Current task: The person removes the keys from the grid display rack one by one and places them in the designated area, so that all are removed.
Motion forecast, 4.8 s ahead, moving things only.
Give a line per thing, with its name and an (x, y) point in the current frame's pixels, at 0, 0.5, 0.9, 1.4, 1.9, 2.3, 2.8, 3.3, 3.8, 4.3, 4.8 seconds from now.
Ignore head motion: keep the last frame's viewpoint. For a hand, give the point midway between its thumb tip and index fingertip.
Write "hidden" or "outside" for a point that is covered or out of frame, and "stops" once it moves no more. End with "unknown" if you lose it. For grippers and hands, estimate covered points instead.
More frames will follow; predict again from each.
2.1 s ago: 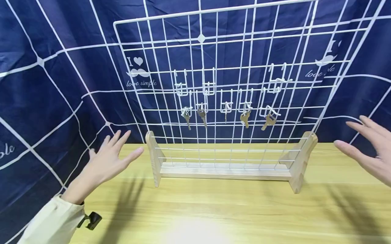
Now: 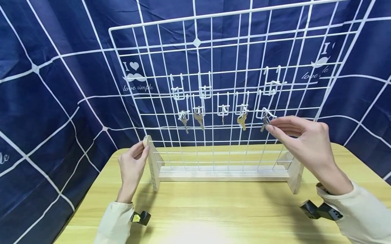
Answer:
metal key on a ring: (266, 123) (265, 124) (271, 123) (279, 127) (280, 128) (266, 142) (251, 162) (244, 175) (239, 183) (235, 188) (235, 189)
right hand: (277, 126) (277, 121) (286, 121) (295, 126) (297, 127) (281, 141) (264, 161) (255, 174) (250, 181) (244, 186) (243, 188)

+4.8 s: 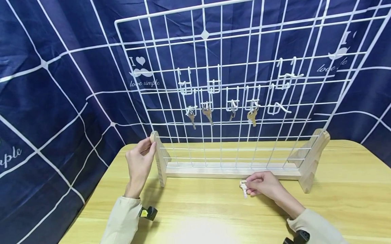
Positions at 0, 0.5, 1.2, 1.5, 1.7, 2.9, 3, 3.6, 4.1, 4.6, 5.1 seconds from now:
right hand: (252, 186) (252, 188) (252, 188) (251, 188) (251, 188) (250, 188) (254, 183) (272, 128) (260, 116) stops

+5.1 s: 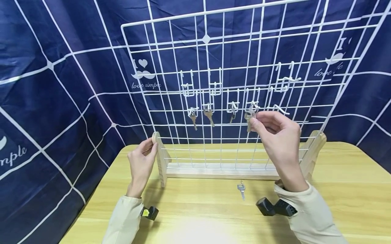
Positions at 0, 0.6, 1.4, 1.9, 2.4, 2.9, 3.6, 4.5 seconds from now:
metal key on a ring: (250, 119) (254, 119) (257, 118) (261, 120) (240, 160) (237, 173) (234, 179) (233, 186)
right hand: (261, 118) (267, 116) (272, 117) (274, 122) (249, 160) (246, 174) (242, 177) (240, 183)

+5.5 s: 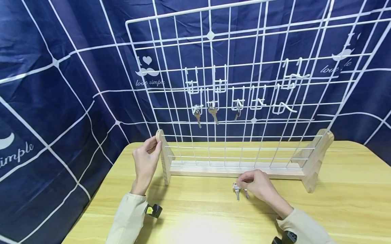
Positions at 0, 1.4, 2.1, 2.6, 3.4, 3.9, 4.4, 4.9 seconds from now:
right hand: (244, 186) (244, 187) (244, 187) (243, 187) (248, 180) (261, 155) (259, 128) (249, 115)

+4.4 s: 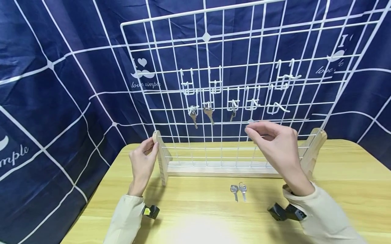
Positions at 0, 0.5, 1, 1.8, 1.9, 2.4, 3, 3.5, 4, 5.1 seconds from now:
metal key on a ring: (233, 114) (233, 114) (233, 112) (235, 114) (235, 115) (237, 115) (240, 114) (241, 118) (233, 140) (228, 175)
right hand: (254, 128) (244, 115) (245, 111) (248, 113) (249, 114) (252, 115) (256, 114) (257, 119) (248, 142) (238, 174)

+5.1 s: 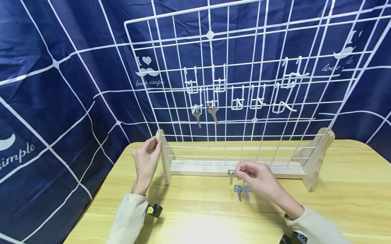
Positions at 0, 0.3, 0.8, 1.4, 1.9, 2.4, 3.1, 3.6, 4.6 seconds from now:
metal key on a ring: (232, 175) (230, 180) (231, 188) (230, 189) (230, 189) (231, 191) (229, 194) (229, 193) (229, 191)
right hand: (242, 174) (240, 179) (240, 185) (239, 186) (239, 187) (236, 185) (235, 194) (235, 196) (235, 191)

